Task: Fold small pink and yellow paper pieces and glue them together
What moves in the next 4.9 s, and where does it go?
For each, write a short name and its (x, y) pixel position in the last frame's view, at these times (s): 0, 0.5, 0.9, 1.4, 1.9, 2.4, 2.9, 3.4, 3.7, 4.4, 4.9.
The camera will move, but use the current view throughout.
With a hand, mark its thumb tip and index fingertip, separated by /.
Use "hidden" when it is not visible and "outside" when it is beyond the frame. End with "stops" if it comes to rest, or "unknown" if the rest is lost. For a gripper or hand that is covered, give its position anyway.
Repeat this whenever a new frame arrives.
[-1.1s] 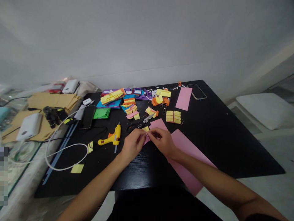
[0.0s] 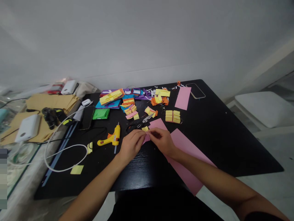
small folded pink paper: (147, 138) (144, 135) (144, 134) (144, 136) (143, 135) (144, 135) (145, 135) (145, 135) (146, 136) (145, 132) (144, 131)
left hand: (145, 136)/(148, 134) (143, 136)/(144, 133) (143, 132)/(143, 133) (143, 133)/(142, 134) (145, 135)/(144, 133) (144, 132)/(143, 133) (145, 133)/(144, 133) (142, 131)/(143, 133) (143, 132)/(144, 134) (141, 129)/(140, 131) (139, 128)/(139, 130)
right hand: (147, 133)/(146, 134) (146, 133)/(146, 132) (149, 129)/(148, 130) (147, 131)/(147, 131) (146, 135)/(147, 131) (146, 134)/(148, 131) (146, 132)/(146, 132) (146, 131)/(147, 131) (147, 132)/(147, 133) (148, 129)/(149, 130) (149, 128)/(149, 129)

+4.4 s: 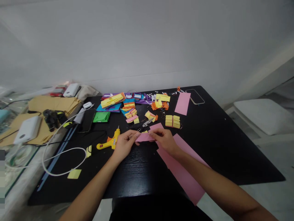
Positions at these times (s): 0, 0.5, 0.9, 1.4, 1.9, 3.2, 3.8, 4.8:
small folded pink paper: (145, 137) (144, 136) (144, 135) (144, 135) (144, 139) (146, 146) (146, 147) (146, 143)
left hand: (141, 133)/(140, 135) (139, 132)/(139, 134) (139, 132)/(139, 135) (139, 131)/(139, 134) (140, 135)/(140, 135) (144, 139)/(142, 134) (143, 138)/(145, 140) (147, 140)/(145, 138)

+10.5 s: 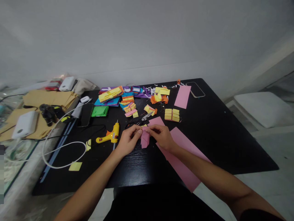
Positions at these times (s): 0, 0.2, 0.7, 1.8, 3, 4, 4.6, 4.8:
small folded pink paper: (145, 138) (145, 139) (144, 139) (141, 138) (144, 130) (144, 121) (149, 128) (146, 133)
left hand: (143, 130)/(144, 132) (144, 130)/(144, 133) (142, 130)/(142, 133) (142, 129)/(140, 132) (143, 131)/(144, 129) (143, 129)/(139, 129) (147, 135)/(142, 127) (144, 131)/(141, 123)
right hand: (145, 130)/(144, 131) (145, 131)/(144, 130) (145, 130)/(144, 132) (143, 135)/(144, 136) (145, 130)/(145, 128) (145, 132)/(147, 130) (149, 124)/(150, 124) (146, 129)/(146, 126)

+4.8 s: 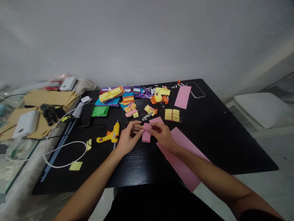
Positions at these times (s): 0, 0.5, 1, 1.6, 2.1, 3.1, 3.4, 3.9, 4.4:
small folded pink paper: (147, 133) (146, 137) (146, 138) (144, 134) (144, 123) (144, 124) stops
left hand: (144, 131)/(142, 123) (145, 132)/(143, 127) (142, 132)/(144, 133) (143, 131)/(144, 130) (144, 131)/(144, 131) (144, 130)/(139, 129) stops

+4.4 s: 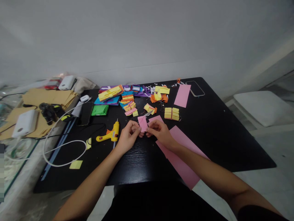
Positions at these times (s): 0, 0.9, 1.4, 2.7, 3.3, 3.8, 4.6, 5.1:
small folded pink paper: (143, 124) (142, 131) (142, 128) (143, 125) (143, 126) (143, 128) (151, 130) (152, 128)
left hand: (143, 128)/(139, 128) (140, 127)/(140, 126) (138, 125)/(138, 128) (139, 124)/(137, 122) (140, 127)/(137, 126) (143, 129)/(137, 127) (109, 126)/(109, 122) (108, 143)/(111, 136)
right hand: (145, 129)/(150, 127) (145, 135)/(143, 135) (146, 128)/(146, 123) (144, 133)/(146, 120) (143, 130)/(146, 123) (145, 126)/(148, 123) (148, 123)/(148, 122) (151, 122)/(150, 121)

